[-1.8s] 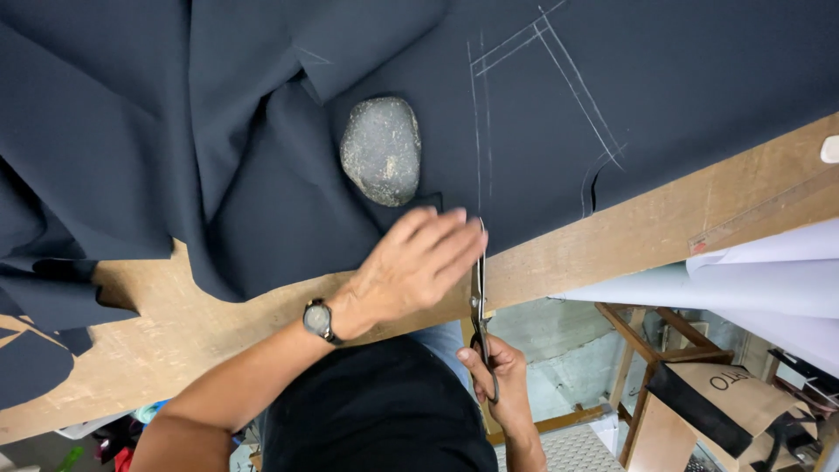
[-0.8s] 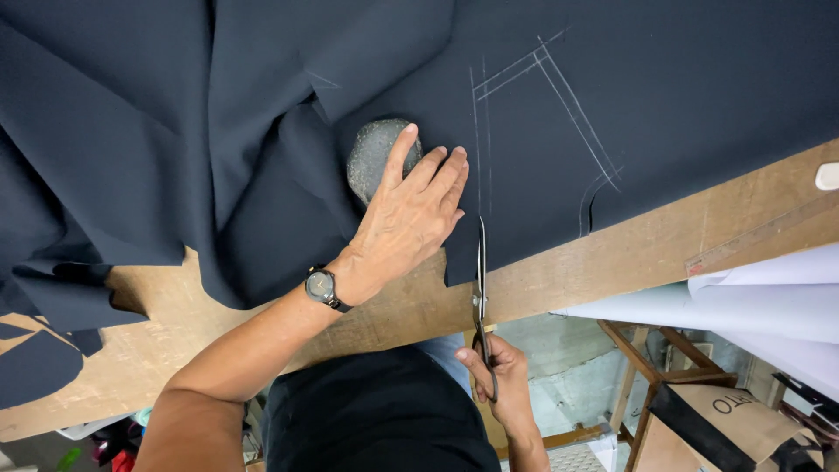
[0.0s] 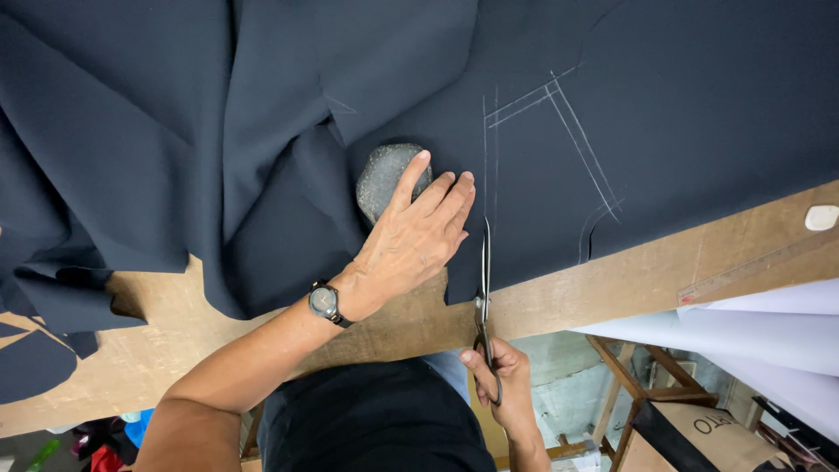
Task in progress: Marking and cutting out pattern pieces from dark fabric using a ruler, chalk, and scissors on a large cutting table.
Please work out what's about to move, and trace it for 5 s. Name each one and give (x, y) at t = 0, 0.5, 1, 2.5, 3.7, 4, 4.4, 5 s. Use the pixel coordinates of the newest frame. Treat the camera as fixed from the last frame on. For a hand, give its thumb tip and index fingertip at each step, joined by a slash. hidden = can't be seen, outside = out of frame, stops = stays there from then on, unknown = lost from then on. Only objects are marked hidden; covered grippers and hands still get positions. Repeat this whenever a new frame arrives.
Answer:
large metal tailor's scissors: (484, 308) (491, 299) (492, 286) (494, 252) (497, 233) (498, 226) stops
left hand: (465, 227)/(472, 186) (446, 178)/(465, 153) (448, 168)/(463, 151) (442, 168)/(463, 140) (442, 170)/(465, 132) stops
right hand: (461, 351)/(485, 375) (476, 342)/(485, 365) (471, 332)/(491, 354) (477, 295)/(482, 315) (481, 275)/(496, 302) (480, 269)/(499, 297) stops

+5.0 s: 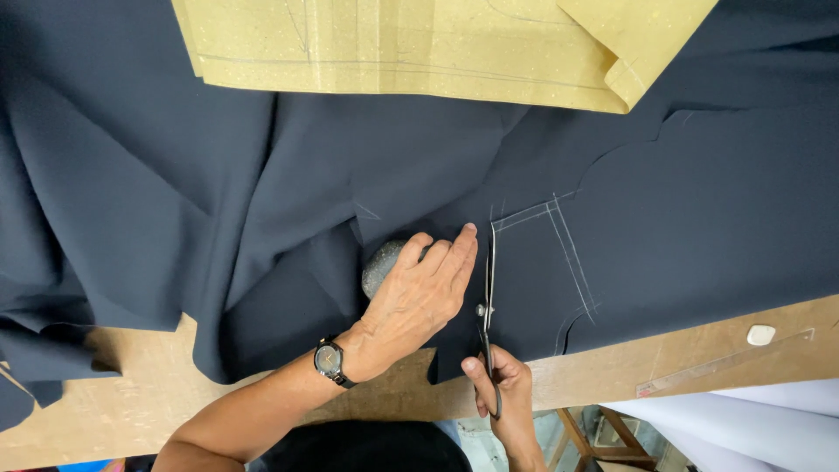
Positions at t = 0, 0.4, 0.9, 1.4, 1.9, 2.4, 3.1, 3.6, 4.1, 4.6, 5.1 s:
large metal tailor's scissors: (488, 316) (486, 315) (484, 317) (488, 332) (513, 367) (691, 385) (708, 228) (727, 106) (735, 180) stops
small chalk-outlined dark fabric piece: (537, 288) (537, 288) (537, 288) (537, 288) (537, 288) (537, 288) (517, 300) (541, 308) (561, 324) (591, 347) (581, 336)
large dark fabric sheet: (431, 194) (431, 194) (431, 194) (431, 194) (431, 194) (431, 194) (636, 173) (635, 111) (668, 197) stops
left hand: (443, 273)/(473, 239) (444, 273)/(472, 238) (443, 275)/(473, 241) (438, 270)/(471, 235) (467, 285)/(481, 248) (509, 335)/(523, 311) (587, 300)/(558, 273) (620, 327)/(608, 299) (646, 373)/(632, 363) (620, 365)/(610, 356) (647, 361)/(641, 354)
right hand: (464, 357)/(483, 386) (460, 357)/(479, 385) (458, 358)/(481, 390) (471, 372)/(488, 405) (486, 407)/(497, 429) (645, 400)/(654, 408) (690, 286)/(731, 275) (717, 176)/(756, 160) (735, 261)/(755, 247) (684, 389)/(690, 375) (675, 390)/(678, 376)

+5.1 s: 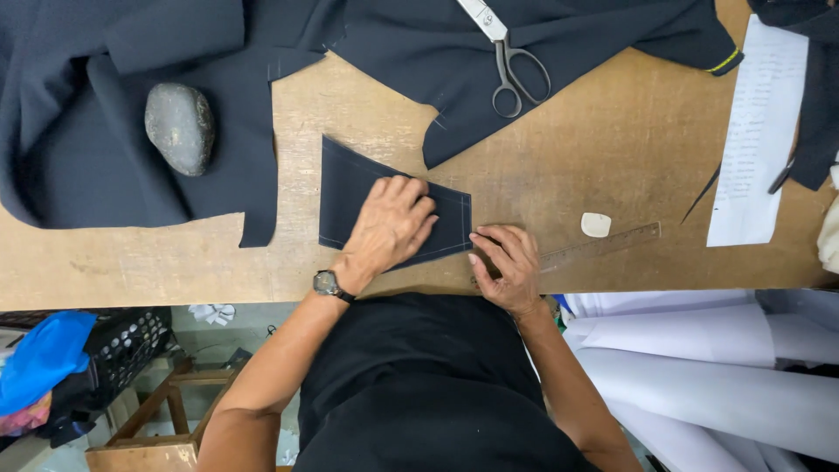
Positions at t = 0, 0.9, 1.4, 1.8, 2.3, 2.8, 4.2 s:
white tailor's chalk: (595, 224) (595, 224) (598, 224) (631, 250) (672, 283) (630, 275) hidden
clear plastic ruler: (570, 254) (570, 254) (570, 254) (570, 254) (570, 254) (548, 269) (492, 155)
left hand: (435, 219)/(427, 212) (441, 222)/(435, 219) (435, 236)/(430, 228) (437, 225)/(433, 218) (433, 239)/(440, 226) (435, 236)/(443, 222) (457, 253)/(458, 238)
right hand: (470, 254)/(470, 237) (474, 249)/(472, 233) (585, 242)/(599, 223) unknown

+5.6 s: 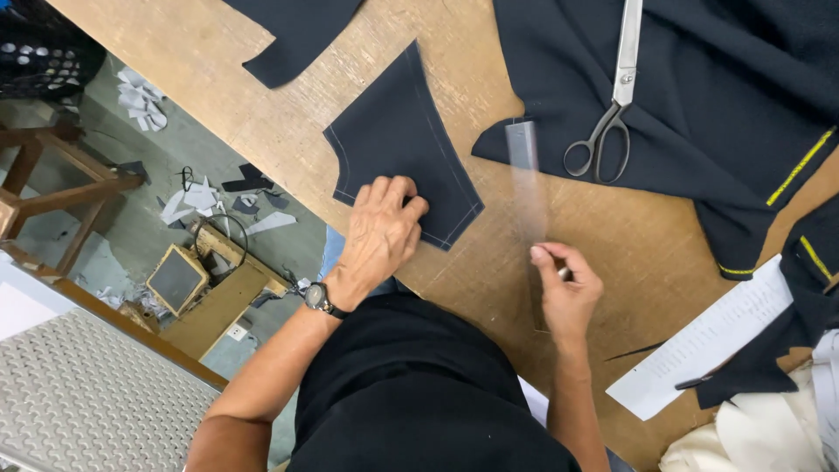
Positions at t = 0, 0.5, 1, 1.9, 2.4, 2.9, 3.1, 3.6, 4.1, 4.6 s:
white tailor's chalk: (564, 273) (519, 276) (504, 210) (487, 197) (484, 207) (482, 198) (473, 176) (474, 176) (465, 161) (459, 145)
clear plastic ruler: (530, 223) (465, 236) stops
left hand: (415, 217)/(418, 216) (439, 215)/(427, 194) (476, 232)/(442, 167) (477, 229)/(441, 166) (477, 229)/(442, 166) (476, 230)/(443, 165) (477, 230)/(444, 165) (474, 230)/(443, 164) stops
right hand: (536, 248)/(538, 246) (484, 255)/(501, 241) (499, 212)/(508, 191) (485, 198)/(482, 177) (488, 204)/(480, 188) (482, 197)/(475, 183) (474, 175)/(465, 159) (472, 177)/(465, 162) (463, 164)/(457, 147) (458, 150)/(451, 133)

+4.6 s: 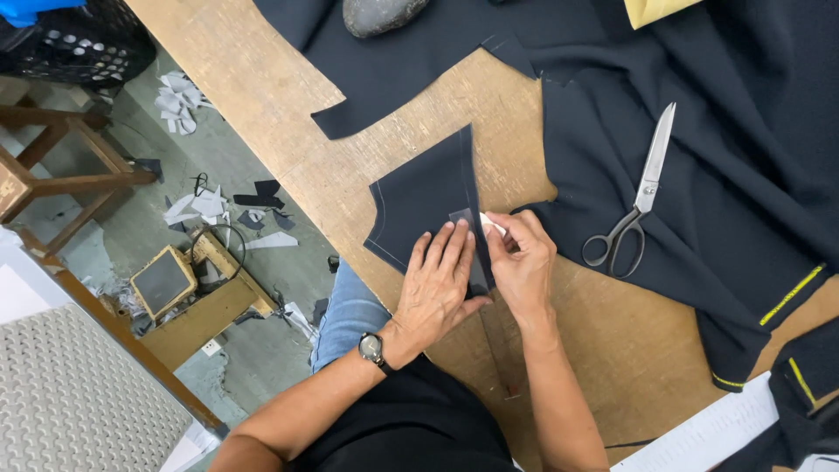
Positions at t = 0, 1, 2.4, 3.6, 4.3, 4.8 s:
white tailor's chalk: (492, 224) (489, 212) (483, 183) (480, 164) (479, 156) (478, 156)
clear plastic ruler: (484, 303) (475, 267) (470, 265) (463, 250) (460, 236) (456, 232)
left hand: (486, 303)/(471, 236) (474, 267)/(459, 197) (470, 259)/(458, 187) (464, 244)/(453, 169) (459, 228)/(451, 151) (457, 226)/(449, 147)
right hand: (489, 227)/(487, 212) (487, 216)/(486, 201) (480, 184)/(481, 168) (477, 169)/(478, 153) (477, 159)/(476, 141) (475, 158)/(475, 141)

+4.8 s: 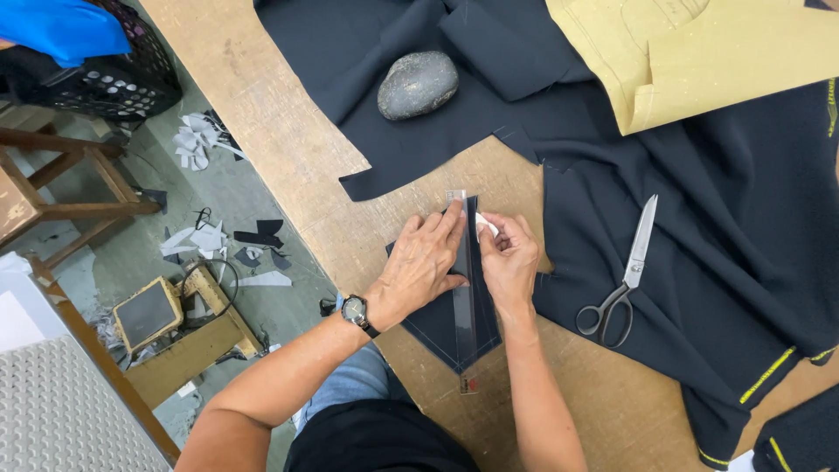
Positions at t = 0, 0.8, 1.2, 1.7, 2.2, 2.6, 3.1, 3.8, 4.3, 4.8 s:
white tailor's chalk: (486, 226) (482, 198) (482, 193) (511, 210) (494, 402) hidden hidden hidden hidden hidden
clear plastic ruler: (463, 292) (463, 289) (463, 290) (461, 294) (464, 292) (468, 289) (467, 291) (542, 293) stops
left hand: (463, 286)/(461, 216) (464, 283)/(462, 213) (463, 283)/(463, 211) (462, 287)/(463, 218) (461, 285)/(461, 219) (454, 289)/(456, 249) (425, 345)/(432, 324) (439, 344)/(446, 326) (451, 368)/(458, 349) (457, 364)/(461, 349)
right hand: (484, 227)/(484, 212) (484, 201)/(485, 185) (480, 197)/(483, 182) (512, 213)/(519, 197) (463, 386)/(490, 381) (466, 386)/(486, 383) (465, 391)/(479, 395) (511, 392)/(519, 390) (514, 383)/(522, 383) (526, 388)/(530, 387)

